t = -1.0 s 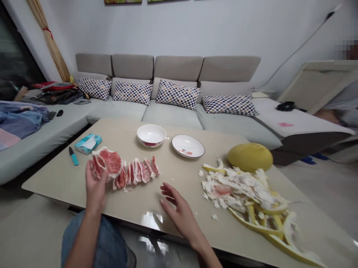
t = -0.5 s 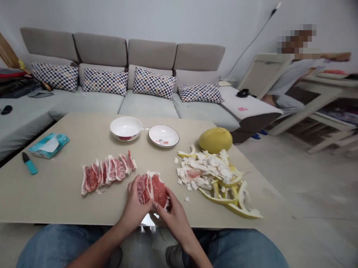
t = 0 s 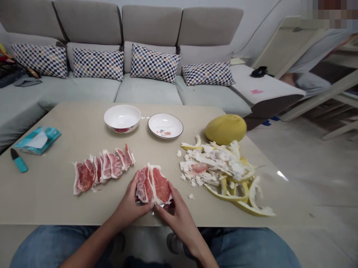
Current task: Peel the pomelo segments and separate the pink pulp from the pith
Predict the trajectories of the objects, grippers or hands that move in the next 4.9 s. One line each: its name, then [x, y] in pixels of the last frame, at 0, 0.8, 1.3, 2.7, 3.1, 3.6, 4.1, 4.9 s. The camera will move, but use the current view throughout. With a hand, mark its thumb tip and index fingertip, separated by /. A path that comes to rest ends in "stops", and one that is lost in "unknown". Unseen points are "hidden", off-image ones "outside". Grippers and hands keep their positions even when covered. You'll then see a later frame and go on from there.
left hand: [152, 202]/[139, 171] [149, 197]/[140, 171] [153, 194]/[146, 168] [144, 202]/[143, 178] [143, 204]/[143, 177] [143, 203]/[144, 176] [140, 198]/[143, 175] [147, 198]/[145, 174]
right hand: [159, 203]/[167, 180] [165, 198]/[155, 192] [159, 199]/[154, 198] [147, 199]/[161, 176] [150, 200]/[161, 178] [149, 200]/[162, 179] [149, 197]/[164, 180] [156, 199]/[167, 179]

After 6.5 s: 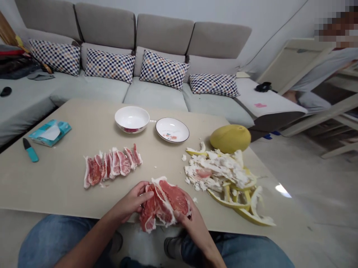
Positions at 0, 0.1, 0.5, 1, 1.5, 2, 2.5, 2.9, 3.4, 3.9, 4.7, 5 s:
peeled pink pomelo chunk: [165, 203] [164, 203] [163, 204] [163, 202] [162, 203] [159, 202] [161, 201] [161, 200] [165, 199] [167, 195] [170, 199] [173, 199]
left hand: [153, 192]/[155, 187] [154, 196]/[153, 188] [150, 191]/[151, 185] [152, 189]/[151, 184] [150, 189]/[151, 184] [150, 190]/[153, 182] [150, 188]/[152, 182] [152, 196]/[154, 183] [154, 198]/[154, 183] [157, 197]/[156, 189] [157, 210]/[155, 202] [153, 217]/[153, 210]
right hand: [174, 208]/[174, 187] [172, 209]/[172, 187] [170, 210]/[172, 187] [171, 207]/[173, 185] [166, 206]/[167, 189] [159, 214]/[173, 185] [162, 212]/[170, 185] [163, 209]/[168, 182] [170, 207]/[166, 181] [169, 202]/[169, 176] [176, 221]/[167, 181] [187, 219]/[168, 183]

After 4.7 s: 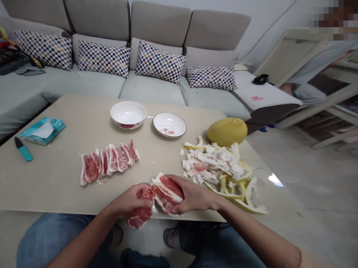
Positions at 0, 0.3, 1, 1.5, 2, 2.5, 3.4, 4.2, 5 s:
peeled pink pomelo chunk: [168, 194] [171, 193] [179, 190] [172, 169] stops
pink pomelo segment: [142, 209] [137, 210] [127, 208] [132, 198] [132, 184] [130, 183] [131, 198] [130, 188] [131, 187]
left hand: [155, 204]/[153, 197] [151, 211]/[151, 204] [141, 210]/[145, 200] [145, 195]/[147, 188] [142, 185]/[144, 177] [141, 185]/[135, 171] [144, 194]/[141, 185] [139, 181]/[137, 176] [140, 182]/[136, 171]
right hand: [174, 214]/[164, 176] [185, 212]/[166, 178] [196, 204]/[172, 179] [164, 178]/[160, 158] [136, 181]/[134, 174] [135, 183]/[136, 177] [146, 183]/[146, 183] [171, 123]/[172, 121] [142, 177]/[143, 180]

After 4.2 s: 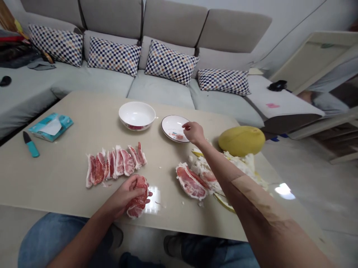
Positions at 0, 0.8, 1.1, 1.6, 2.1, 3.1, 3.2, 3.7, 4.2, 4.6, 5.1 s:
peeled pink pomelo chunk: [191, 182] [191, 182] [191, 182] [191, 182] [191, 182] [193, 189] [202, 190] [204, 198] [174, 226] [165, 220] [161, 207]
pink pomelo segment: [138, 197] [139, 196] [136, 194] [122, 186] [69, 166] [81, 171] stops
left hand: [147, 189]/[145, 183] [147, 190]/[143, 177] [147, 188]/[143, 177] [129, 177]/[124, 165] [82, 159]/[78, 155] unknown
right hand: [181, 127]/[182, 125] [150, 185]/[151, 187] [162, 159]/[161, 161] [165, 185]/[161, 186] [152, 191]/[155, 192] [197, 181]/[198, 171] [195, 194]/[199, 177] [189, 198]/[189, 177] [170, 222]/[161, 187] [161, 206]/[160, 200] [164, 196]/[165, 200]

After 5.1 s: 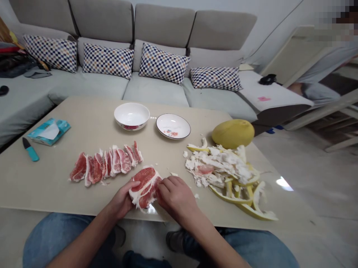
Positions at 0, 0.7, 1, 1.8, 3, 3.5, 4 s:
right hand: [159, 189]/[160, 193] [173, 142]/[170, 142] [165, 188]/[158, 184] [167, 183]/[161, 182] [180, 147]/[177, 146] [165, 159]/[163, 160] [160, 189]/[158, 188]

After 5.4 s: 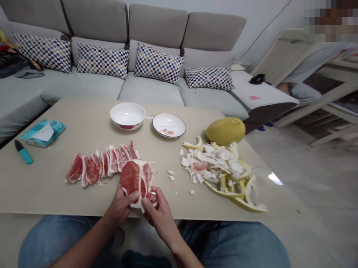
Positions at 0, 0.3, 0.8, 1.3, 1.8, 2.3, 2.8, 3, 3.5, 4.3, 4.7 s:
small piece of pink pulp: hidden hidden hidden [157, 194] [159, 190] [164, 183] [172, 134] [174, 122] [172, 132] stops
left hand: [140, 191]/[139, 178] [143, 192]/[136, 175] [143, 189]/[135, 175] [141, 188]/[133, 173] [139, 185]/[132, 170] [141, 185]/[134, 170] [139, 183]/[132, 169] [138, 183]/[132, 169] [140, 186]/[130, 176] [139, 183]/[131, 169] [143, 186]/[137, 170]
right hand: [144, 196]/[145, 193] [151, 193]/[150, 189] [152, 187]/[152, 187] [160, 182]/[152, 186] [160, 183]/[155, 188] [169, 174]/[161, 176] unknown

